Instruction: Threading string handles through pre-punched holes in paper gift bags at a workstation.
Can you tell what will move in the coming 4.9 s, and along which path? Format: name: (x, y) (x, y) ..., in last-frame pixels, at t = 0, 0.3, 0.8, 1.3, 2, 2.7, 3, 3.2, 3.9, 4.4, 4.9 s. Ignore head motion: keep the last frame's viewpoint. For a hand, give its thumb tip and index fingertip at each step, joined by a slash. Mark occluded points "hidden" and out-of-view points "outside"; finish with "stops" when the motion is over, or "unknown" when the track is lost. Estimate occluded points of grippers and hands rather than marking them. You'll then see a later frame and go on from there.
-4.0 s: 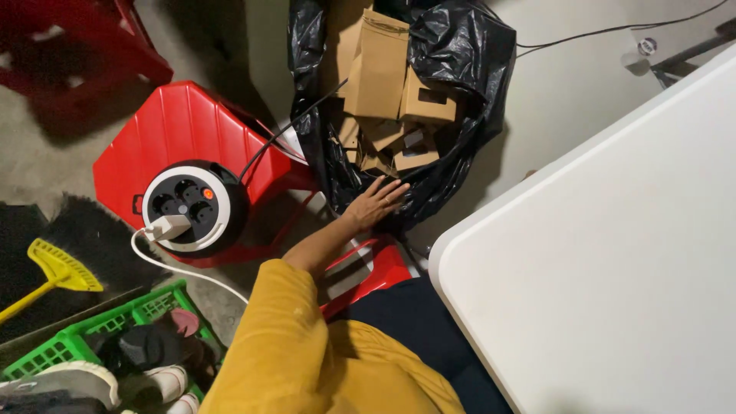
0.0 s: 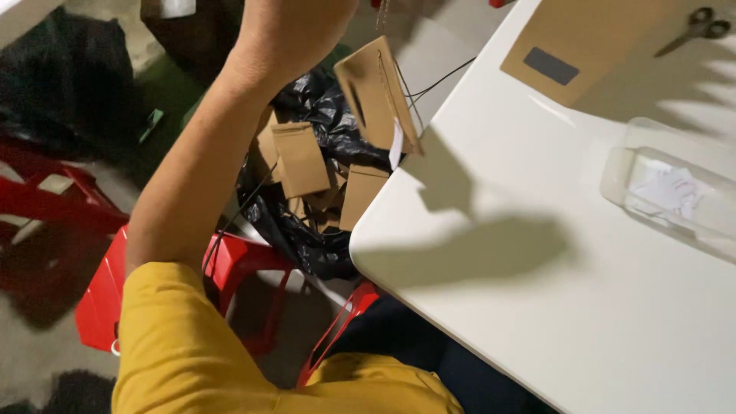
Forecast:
brown paper gift bag with window: (377, 98) (503, 170) hidden outside (593, 277) (632, 318) stops
twine string handle: (383, 17) (517, 59) outside outside (667, 81) (601, 170) (626, 176) (622, 175) (633, 168) (623, 164) (613, 167)

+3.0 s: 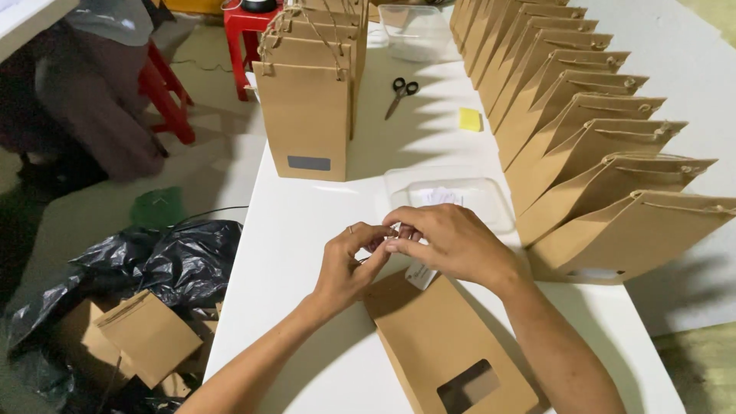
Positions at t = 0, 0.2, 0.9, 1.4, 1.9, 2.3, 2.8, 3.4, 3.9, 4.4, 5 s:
left hand: (393, 246)/(394, 236) (388, 242)/(391, 230) (376, 236)/(374, 228) (370, 233)/(368, 224) (375, 235)/(371, 226) (380, 240)/(376, 232) (379, 239)/(375, 231) (380, 238)/(378, 230) (381, 240)/(378, 229) (375, 247)/(378, 231) (385, 256)/(383, 247)
right hand: (397, 246)/(389, 229) (395, 239)/(395, 233) (387, 236)/(393, 230) (390, 224)/(385, 224) (411, 234)/(405, 206) (392, 237)/(391, 234) (392, 232)/(392, 234) (397, 235)/(392, 234) (391, 227)/(387, 226) (403, 235)/(402, 235) (395, 236)/(394, 235)

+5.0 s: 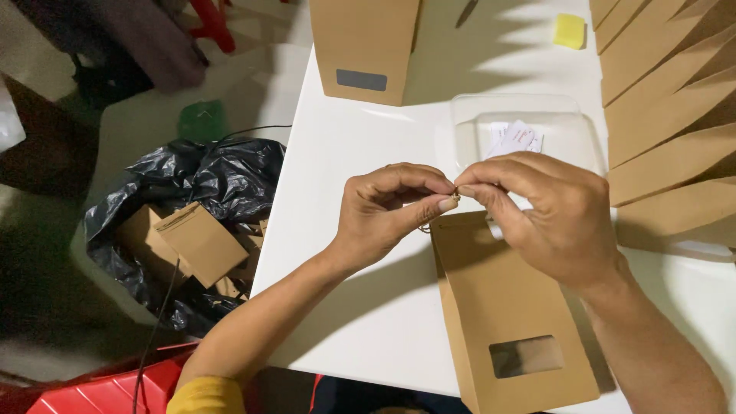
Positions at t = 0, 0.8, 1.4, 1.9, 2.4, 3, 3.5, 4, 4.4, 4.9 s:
twine string handle: (451, 200) (450, 199) (434, 195) (432, 193) (430, 214) (425, 220) (418, 221) (425, 206) (437, 180) (458, 194)
left hand: (448, 206)/(446, 194) (441, 199)/(443, 196) (432, 185)/(425, 187) (431, 190)/(425, 187) (433, 200)/(429, 193) (425, 196)/(419, 198) (433, 196)/(430, 200) (423, 188)/(424, 190) (431, 179)/(433, 180) (457, 208)/(461, 204)
right hand: (465, 182)/(464, 181) (460, 186)/(453, 187) (452, 187)/(449, 186) (455, 183)/(452, 193) (456, 187)/(454, 197) (450, 196)/(455, 210) (444, 201)/(446, 207) (447, 193)/(446, 201) (451, 173)/(452, 165) (463, 164)/(463, 160)

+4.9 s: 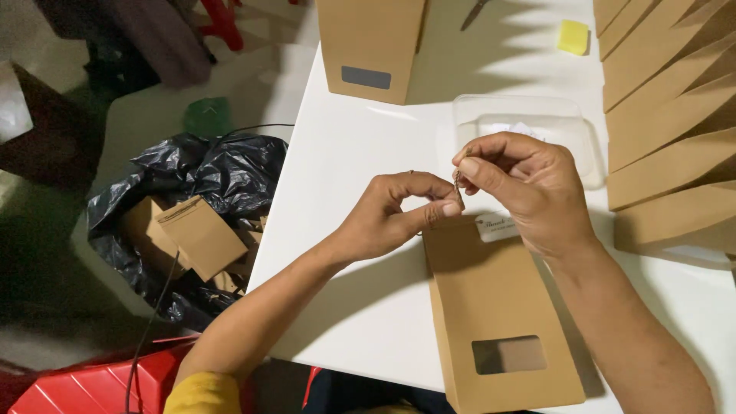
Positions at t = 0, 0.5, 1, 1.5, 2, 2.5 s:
brown paper gift bag with window: (499, 308) (499, 308) (488, 307) (491, 296) (494, 302) (476, 302)
twine string handle: (458, 190) (403, 183) (386, 182) (395, 174) (396, 176) (412, 194)
left hand: (456, 204)/(460, 200) (393, 140)/(394, 141) (363, 129)/(362, 133) (347, 131)/(346, 135) (341, 135)/(342, 139) (390, 155)/(366, 111)
right hand: (463, 160)/(463, 156) (475, 204)/(455, 194) (444, 224)/(460, 227) (485, 216)/(485, 223) (506, 222)/(494, 243) (482, 218)/(505, 237)

